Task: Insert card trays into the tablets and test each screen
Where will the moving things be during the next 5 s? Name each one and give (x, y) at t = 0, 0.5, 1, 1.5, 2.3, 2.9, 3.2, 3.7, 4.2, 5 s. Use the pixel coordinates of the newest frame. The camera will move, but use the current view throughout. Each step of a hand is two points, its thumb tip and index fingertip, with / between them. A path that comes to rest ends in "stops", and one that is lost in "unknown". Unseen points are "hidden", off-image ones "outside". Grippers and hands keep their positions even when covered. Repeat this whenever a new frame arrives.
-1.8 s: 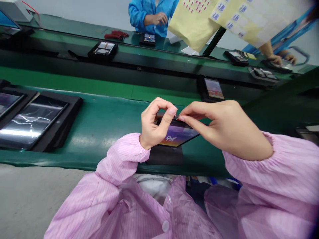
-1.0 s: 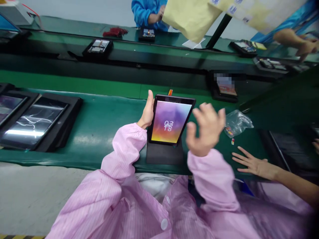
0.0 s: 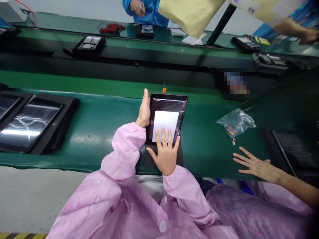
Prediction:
black tablet: (167, 119) (167, 119) (167, 119) (166, 119) (165, 120) (166, 119) (167, 121) (171, 133) (169, 134) (168, 134)
orange card tray: (164, 90) (164, 90) (163, 90) (163, 90) (162, 90) (163, 91) (165, 92) (166, 101) (168, 116) (168, 115)
left hand: (145, 89)/(166, 94) (145, 88)/(165, 99) (146, 89)/(161, 90) (146, 88)/(158, 88) (146, 88)/(156, 88) (145, 90)/(162, 95) (148, 86)/(167, 94) (175, 106)/(173, 105) (164, 106)/(163, 110) (164, 101)/(164, 109)
right hand: (147, 148)/(156, 130) (148, 151)/(155, 134) (147, 152)/(155, 135) (169, 155)/(163, 146) (166, 154)/(161, 143) (169, 147)/(166, 135) (181, 131)/(177, 119) (173, 114)/(174, 114) (170, 118)/(170, 121) (169, 116)/(171, 116)

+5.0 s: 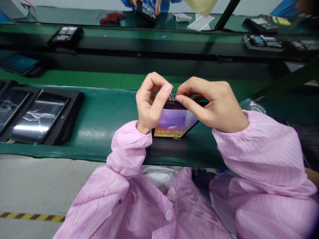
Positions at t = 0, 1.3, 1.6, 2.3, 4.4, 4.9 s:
black tablet: (173, 121) (176, 117) (167, 115) (196, 65) stops
orange card tray: (174, 100) (215, 69) (202, 123) stops
black tablet on foam pad: (20, 64) (20, 64) (20, 64) (20, 64) (58, 48) (70, 62)
left hand: (170, 83)/(170, 94) (155, 84)/(172, 90) (153, 91)/(163, 99) (159, 143)/(149, 116) (70, 33)/(73, 36) unknown
right hand: (176, 100)/(177, 102) (223, 65)/(223, 64) (204, 119)/(206, 123) (177, 152)/(189, 130) (162, 96)/(162, 88) (85, 51)/(89, 49)

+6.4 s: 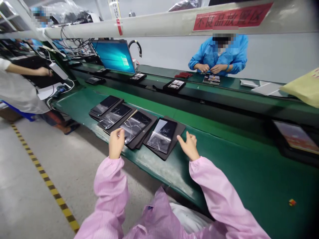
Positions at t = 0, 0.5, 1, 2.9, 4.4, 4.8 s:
black tablet: (134, 127) (129, 125) (213, 168) (318, 191) outside outside
black foam pad: (145, 133) (139, 136) (236, 191) (258, 213) stops
left hand: (125, 130)/(125, 128) (120, 134)/(118, 130) (212, 201)/(202, 182) (293, 163)/(288, 152) outside outside
right hand: (175, 134)/(182, 130) (142, 113)/(146, 113) (221, 150)/(226, 143) outside outside outside

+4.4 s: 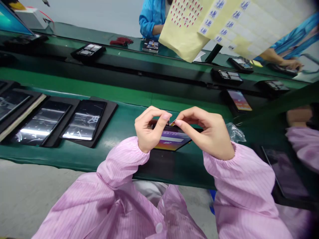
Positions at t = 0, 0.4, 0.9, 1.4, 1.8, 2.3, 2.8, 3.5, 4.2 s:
red and white card tray: (172, 123) (171, 123) (171, 115) (171, 101) (172, 104) (169, 100) stops
black tablet: (172, 138) (169, 137) (168, 133) (170, 127) (169, 127) (168, 126) stops
left hand: (168, 115)/(170, 118) (168, 112)/(170, 116) (170, 102)/(171, 108) (173, 89)/(171, 97) (172, 92)/(171, 100) (167, 88)/(167, 94) stops
right hand: (177, 124)/(178, 125) (173, 124)/(175, 127) (175, 116)/(173, 111) (178, 140)/(173, 129) (172, 144)/(174, 132) (161, 129)/(167, 115) (151, 134)/(162, 119) (148, 154)/(158, 138) (153, 130)/(164, 114)

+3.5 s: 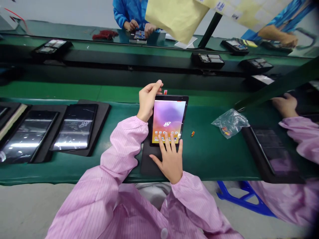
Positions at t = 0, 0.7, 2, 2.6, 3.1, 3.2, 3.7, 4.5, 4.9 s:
red and white card tray: (165, 92) (165, 92) (166, 93) (167, 93) (166, 93) (166, 93) (168, 94) (175, 109) (174, 109)
black tablet: (168, 121) (168, 120) (169, 120) (170, 120) (169, 121) (169, 120) (170, 122) (172, 132) (173, 132)
left hand: (161, 80)/(162, 86) (162, 80)/(163, 86) (162, 80)/(164, 86) (163, 79)/(164, 87) (162, 79)/(164, 87) (163, 79)/(165, 87) (163, 79)/(165, 88) (170, 93)/(168, 103) (169, 92)/(169, 100)
right hand: (150, 155)/(159, 136) (152, 129)/(162, 109) (173, 139)/(168, 124) (139, 147)/(156, 129) (168, 136)/(173, 118) (160, 131)/(165, 112) (175, 128)/(176, 115) (175, 111)/(175, 107) (178, 103)/(181, 103)

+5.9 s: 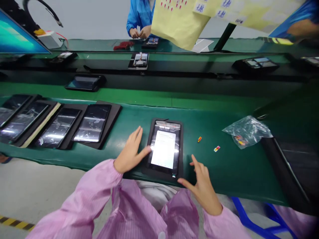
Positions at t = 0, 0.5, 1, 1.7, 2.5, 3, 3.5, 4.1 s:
black tablet: (164, 148) (169, 102) (169, 81) stops
black foam pad: (159, 177) (173, 118) (185, 99) stops
black tablet on foam pad: (84, 82) (84, 82) (80, 79) (88, 81) (91, 106) (92, 125) stops
black tablet on foam pad: (59, 127) (59, 127) (59, 127) (59, 127) (59, 127) (59, 127) (49, 120) (154, 143)
left hand: (150, 149)/(145, 129) (169, 121)/(163, 101) (98, 75)/(96, 80) (87, 92)/(87, 101) (68, 113)/(71, 112) (39, 148)/(51, 149) unknown
right hand: (179, 176)/(191, 155) (177, 121)/(183, 114) (142, 92)/(145, 90) (112, 93)/(118, 99) (104, 88)/(116, 88) (76, 104)/(83, 99) (47, 103)/(70, 98) (152, 124)/(157, 113)

